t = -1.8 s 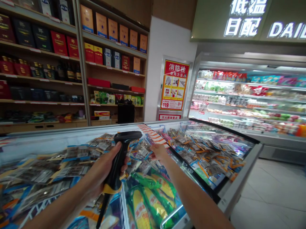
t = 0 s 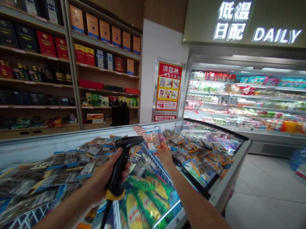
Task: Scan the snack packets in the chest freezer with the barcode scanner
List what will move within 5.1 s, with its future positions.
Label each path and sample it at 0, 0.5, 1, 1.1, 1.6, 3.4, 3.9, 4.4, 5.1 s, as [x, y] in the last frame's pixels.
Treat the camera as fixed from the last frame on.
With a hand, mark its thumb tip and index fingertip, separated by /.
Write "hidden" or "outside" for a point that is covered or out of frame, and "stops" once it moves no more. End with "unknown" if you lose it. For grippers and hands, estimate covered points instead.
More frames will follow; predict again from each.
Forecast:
black and yellow barcode scanner: [120, 164] [111, 162] [106, 163] [107, 162] [116, 165] [101, 168] [125, 177] [125, 178] [147, 165]
orange-edged snack packet: [153, 141] [175, 140] hidden hidden hidden hidden hidden hidden hidden
orange-edged snack packet: hidden hidden [133, 149] [131, 150] [151, 142] hidden hidden hidden hidden
blue-edged snack packet: hidden hidden hidden hidden hidden [139, 148] [161, 143] [160, 144] [178, 148]
left hand: [125, 151]/[129, 159] [114, 148]/[119, 157] [110, 148]/[115, 156] [110, 148]/[115, 156] [120, 149]/[124, 160] [105, 151]/[111, 164] [129, 159]/[132, 172] [129, 159]/[134, 170] [149, 150]/[152, 160]
right hand: [156, 148]/[158, 147] [172, 140]/[174, 142] [135, 146]/[139, 146] [133, 148]/[138, 147] [155, 148]/[156, 147] [142, 148]/[142, 149] [163, 145]/[163, 145] [162, 145]/[162, 145] [180, 147]/[182, 145]

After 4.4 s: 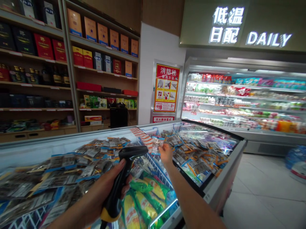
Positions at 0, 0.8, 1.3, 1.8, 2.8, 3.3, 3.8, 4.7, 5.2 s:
black and yellow barcode scanner: [122, 178] [143, 166] [169, 154] [169, 162] [194, 155] [180, 162] [178, 164] [185, 165] [192, 163]
blue-edged snack packet: [157, 146] [175, 149] hidden hidden hidden hidden hidden hidden hidden
blue-edged snack packet: hidden hidden hidden [125, 149] [155, 134] hidden hidden hidden hidden
orange-edged snack packet: hidden hidden hidden hidden hidden hidden [139, 148] [159, 148] [167, 145]
left hand: [126, 160]/[130, 170] [145, 151]/[148, 161] [173, 160]/[171, 152] [125, 147]/[125, 150] [158, 139]/[159, 141] unknown
right hand: [159, 147]/[160, 146] [177, 147]/[178, 146] [168, 147]/[164, 149] [166, 154]/[164, 161] [190, 145]/[189, 152] [177, 151]/[177, 158] [175, 151]/[173, 157] [181, 153]/[178, 158] [189, 151]/[186, 157]

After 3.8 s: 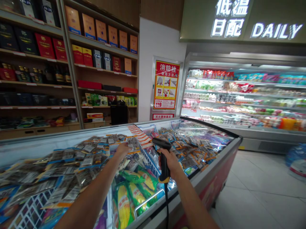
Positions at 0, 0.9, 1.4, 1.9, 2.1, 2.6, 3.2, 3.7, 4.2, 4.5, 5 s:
black and yellow barcode scanner: [163, 159] [168, 161] [177, 159] [162, 165] [160, 165] [162, 162] [163, 161] [167, 161] [164, 156] [157, 158] [152, 163]
orange-edged snack packet: [132, 144] [152, 145] [160, 142] hidden hidden hidden hidden hidden hidden hidden hidden
blue-edged snack packet: hidden hidden hidden hidden hidden [119, 157] [140, 142] [148, 145] [153, 146] hidden hidden
left hand: [131, 149]/[132, 146] [150, 149]/[151, 142] [159, 147]/[157, 141] unknown
right hand: [161, 148]/[159, 153] [166, 149]/[163, 154] [175, 148]/[172, 153] [160, 154]/[160, 159] [157, 154]/[156, 158] [159, 152]/[159, 158] [161, 149]/[159, 154] [165, 148]/[163, 154] [163, 146]/[163, 151] [155, 147]/[155, 152] [150, 151]/[150, 156]

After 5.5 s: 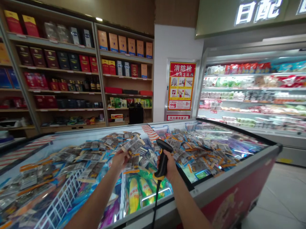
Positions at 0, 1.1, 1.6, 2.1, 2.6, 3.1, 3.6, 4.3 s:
black and yellow barcode scanner: [163, 158] [164, 154] [163, 156] [159, 157] [153, 159] [154, 158] [164, 156] [148, 158]
orange-edged snack packet: hidden hidden [151, 148] [152, 154] [143, 147] [145, 146] hidden hidden
right hand: [164, 150]/[161, 153] [164, 145]/[163, 149] [164, 146]/[162, 151] [160, 148]/[158, 153] [154, 149]/[151, 152] [154, 149]/[152, 152] [164, 148]/[162, 152] [148, 148]/[145, 151]

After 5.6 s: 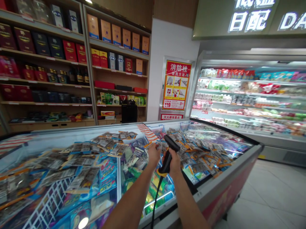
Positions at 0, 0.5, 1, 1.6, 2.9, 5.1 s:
black and yellow barcode scanner: [168, 155] [152, 159] [151, 162] [163, 155] [149, 161] [140, 160]
clear dark snack packet: hidden [119, 149] [135, 146] [146, 144] hidden hidden
pile of snack packets: [26, 175] [26, 175] [26, 175] [26, 175] [26, 175] [17, 191]
left hand: [158, 149]/[159, 146] [120, 151]/[116, 149] [132, 148]/[132, 144] [142, 147]/[142, 142] [94, 183]/[88, 173] [35, 179]/[23, 177]
right hand: [169, 147]/[167, 150] [152, 150]/[149, 155] [152, 152]/[147, 156] [164, 148]/[161, 151] [149, 152]/[147, 157] [138, 151]/[137, 154]

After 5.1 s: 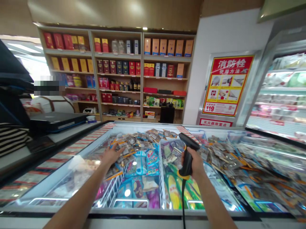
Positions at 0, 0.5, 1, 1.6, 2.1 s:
black and yellow barcode scanner: [188, 155] [182, 157] [154, 140] [139, 141] [142, 145]
pile of snack packets: [117, 151] [151, 141] [143, 139] stops
orange-edged snack packet: hidden hidden hidden [153, 163] [170, 164]
left hand: [123, 147]/[118, 144] [150, 143]/[140, 140] [151, 141]/[155, 139] [138, 134]/[142, 141] [143, 137]/[148, 143]
right hand: [187, 147]/[185, 150] [179, 149]/[179, 151] [148, 136]/[148, 138] [155, 147]/[161, 152] [170, 155]/[172, 155]

